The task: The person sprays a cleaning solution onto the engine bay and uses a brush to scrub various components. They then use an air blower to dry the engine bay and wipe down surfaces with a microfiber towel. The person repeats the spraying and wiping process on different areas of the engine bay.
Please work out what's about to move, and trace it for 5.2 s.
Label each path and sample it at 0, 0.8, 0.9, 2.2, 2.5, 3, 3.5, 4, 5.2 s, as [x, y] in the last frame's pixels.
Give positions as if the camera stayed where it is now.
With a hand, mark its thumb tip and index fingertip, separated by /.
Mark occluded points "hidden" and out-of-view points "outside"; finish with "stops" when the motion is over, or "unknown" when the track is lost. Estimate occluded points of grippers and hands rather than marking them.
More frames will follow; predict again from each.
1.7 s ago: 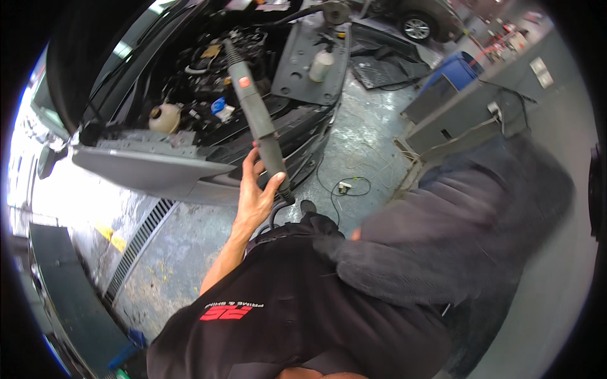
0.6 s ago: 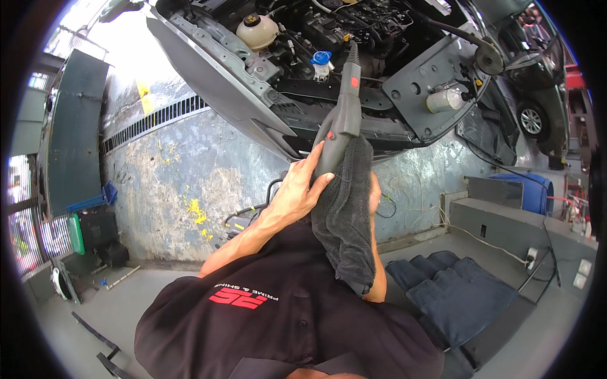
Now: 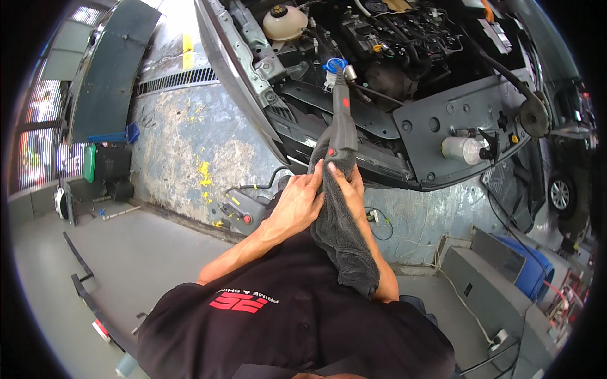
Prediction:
gray steam cleaner gun with hose: [341, 135] [371, 130] [372, 128] [372, 133] [356, 110] [319, 52] [318, 40] [309, 30] [293, 42]
dark gray microfiber towel: [342, 226] [379, 216] [379, 216] [374, 216] [360, 193] [316, 129] [289, 99] [265, 74] [288, 92]
left hand: [320, 194]/[321, 160] [327, 214]/[319, 197] [331, 214]/[322, 196] [344, 212]/[337, 189] [333, 188]/[317, 146] [312, 209]/[293, 169] [238, 146]/[248, 125] [215, 73]/[219, 64] [277, 123]/[267, 108]
right hand: [331, 165]/[335, 154] [377, 153]/[371, 151] [377, 152]/[371, 149] [372, 155]/[360, 165] [355, 133]/[348, 139] [321, 64]/[306, 76] [323, 51]/[309, 54] [316, 42]/[303, 43] [289, 44]/[283, 56]

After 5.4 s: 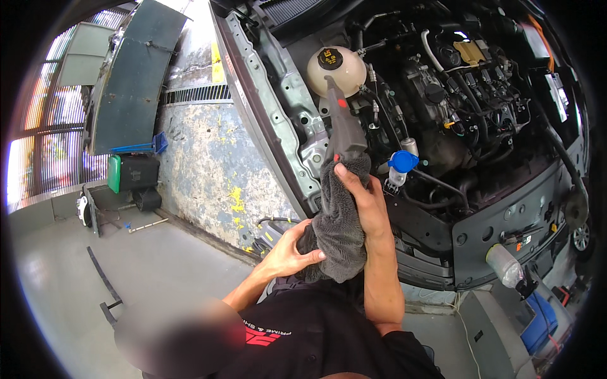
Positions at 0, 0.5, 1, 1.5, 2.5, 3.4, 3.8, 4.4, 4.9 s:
gray steam cleaner gun with hose: [347, 137] [357, 145] [355, 167] [381, 238] [421, 328] [454, 319] [443, 302] [449, 287] [508, 247]
dark gray microfiber towel: [339, 222] [342, 227] [349, 250] [381, 300] [380, 364] [420, 358] [420, 342] [417, 331] [442, 305]
left hand: [330, 260]/[325, 221] [339, 273]/[333, 242] [348, 287]/[344, 255] [373, 332]/[377, 306] [363, 360]/[380, 332] [403, 367]/[420, 349] [412, 356]/[424, 333] [402, 346]/[414, 328] [406, 330]/[417, 298]
right hand: [341, 167]/[335, 170] [344, 177]/[339, 171] [352, 201]/[341, 200] [384, 276]/[375, 264] [409, 353]/[400, 332] [439, 350]/[434, 342] [432, 334]/[430, 324] [433, 320]/[430, 311] [504, 274]/[492, 262]

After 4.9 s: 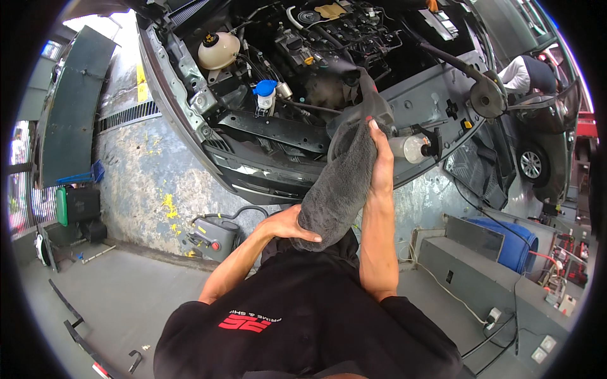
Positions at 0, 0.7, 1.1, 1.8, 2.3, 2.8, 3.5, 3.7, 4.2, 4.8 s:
gray steam cleaner gun with hose: [376, 108] [371, 78] [364, 75] [356, 74] [364, 83] [365, 94] [365, 92] [362, 92] [355, 86] [349, 82]
dark gray microfiber towel: [338, 191] [348, 148] [347, 133] [345, 122] [355, 128] [358, 140] [356, 136] [353, 136] [348, 128] [344, 127]
left hand: [320, 240]/[324, 210] [351, 197]/[320, 186] [337, 186]/[319, 176] [337, 166]/[331, 160] [339, 172]/[336, 163] [340, 177]/[337, 165] [338, 177]/[337, 164] [336, 179]/[338, 165] [337, 173]/[339, 159] [337, 177]/[326, 161]
right hand: [376, 123]/[358, 120] [367, 88]/[349, 97] [362, 80]/[350, 90] [349, 80]/[344, 92] [361, 88]/[355, 99] [365, 100]/[355, 110] [358, 98]/[354, 104] [353, 95]/[350, 101] [345, 89]/[343, 95] [341, 83]/[339, 91]

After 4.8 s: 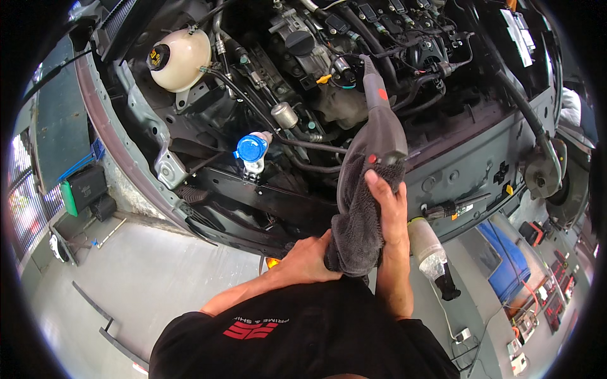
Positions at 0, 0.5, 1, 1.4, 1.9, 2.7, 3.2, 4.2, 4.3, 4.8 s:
gray steam cleaner gun with hose: [385, 135] [376, 103] [369, 90] [352, 83] [332, 82] [303, 76] [326, 98] [360, 98] [361, 97] [365, 87]
dark gray microfiber towel: [360, 222] [339, 205] [324, 200] [288, 180] [276, 178] [258, 173] [280, 191] [324, 199] [324, 198] [325, 188]
left hand: [341, 273]/[334, 233] [315, 277]/[313, 234] [300, 281]/[296, 237] [272, 251]/[269, 212] [264, 252]/[261, 200] [256, 233]/[251, 191] [275, 261]/[272, 218] [301, 281]/[302, 241] [300, 279]/[301, 240] [309, 269]/[308, 228]
right hand: [370, 171]/[365, 169] [369, 129]/[351, 135] [362, 118]/[337, 122] [336, 96]/[315, 105] [301, 92]/[293, 103] [265, 90]/[284, 94] [289, 118]/[293, 119] [355, 125]/[330, 130] [354, 124]/[329, 129] [355, 116]/[335, 119]

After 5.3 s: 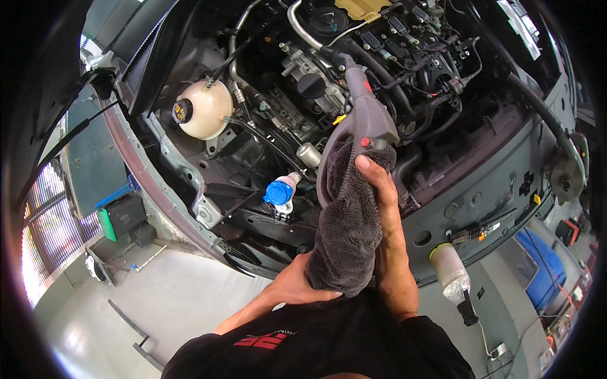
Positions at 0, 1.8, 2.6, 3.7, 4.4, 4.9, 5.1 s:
gray steam cleaner gun with hose: [374, 121] [338, 113] [289, 126] [293, 153] [323, 176] [326, 190] [322, 192]
dark gray microfiber towel: [349, 224] [331, 220] [306, 231] [313, 247] [332, 259] [332, 266] [332, 271]
left hand: [338, 293]/[338, 255] [333, 287]/[336, 252] [323, 289]/[324, 241] [331, 299]/[334, 255] [346, 308]/[350, 268] [324, 256]/[312, 220] [320, 249]/[315, 224]
right hand: [364, 158]/[347, 158] [326, 148]/[317, 155] [268, 171]/[285, 160] [278, 195]/[298, 180] [308, 218]/[324, 203] [311, 229]/[322, 214] [309, 233]/[322, 216]

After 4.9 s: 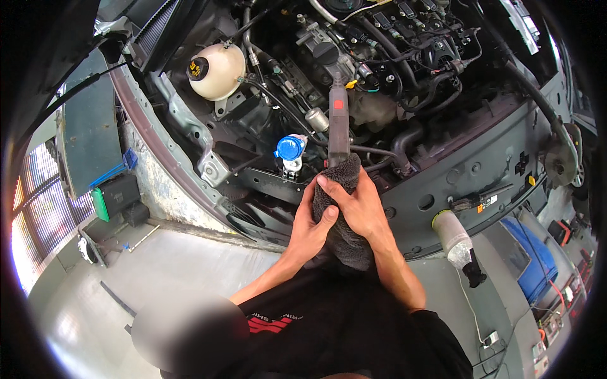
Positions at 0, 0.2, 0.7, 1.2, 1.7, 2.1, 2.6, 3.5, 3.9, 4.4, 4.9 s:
gray steam cleaner gun with hose: [339, 145] [334, 148] [333, 153] [317, 148] [314, 156] [289, 147] [269, 149] [276, 156] [287, 164] [269, 138] [259, 106]
dark gray microfiber towel: [342, 222] [341, 228] [337, 233] [344, 228] [334, 229] [320, 219] [304, 216] [305, 223] [311, 231] [296, 211] [287, 187]
translucent spray bottle with black trigger: [455, 243] [455, 243] [455, 243] [455, 243] [449, 244] [399, 205] [348, 139] [358, 156] [368, 164] [345, 140] [341, 138]
left hand: [336, 208]/[322, 177] [331, 203]/[324, 182] [328, 200]/[331, 184] [318, 196]/[324, 185] [310, 198]/[327, 186] [287, 192]/[308, 182] [268, 193]/[287, 179] [274, 203]/[293, 189] [282, 211]/[301, 197] [264, 188]/[286, 174] [255, 151]/[276, 141]
right hand: [324, 181]/[332, 170] [321, 186]/[332, 173] [333, 190]/[350, 168] [413, 284]/[426, 282] [467, 255]/[491, 226] [394, 155]/[401, 143] [311, 90]/[329, 91] [320, 99]/[342, 104] [333, 106]/[357, 113] [305, 81]/[330, 88] [307, 80]/[329, 83]

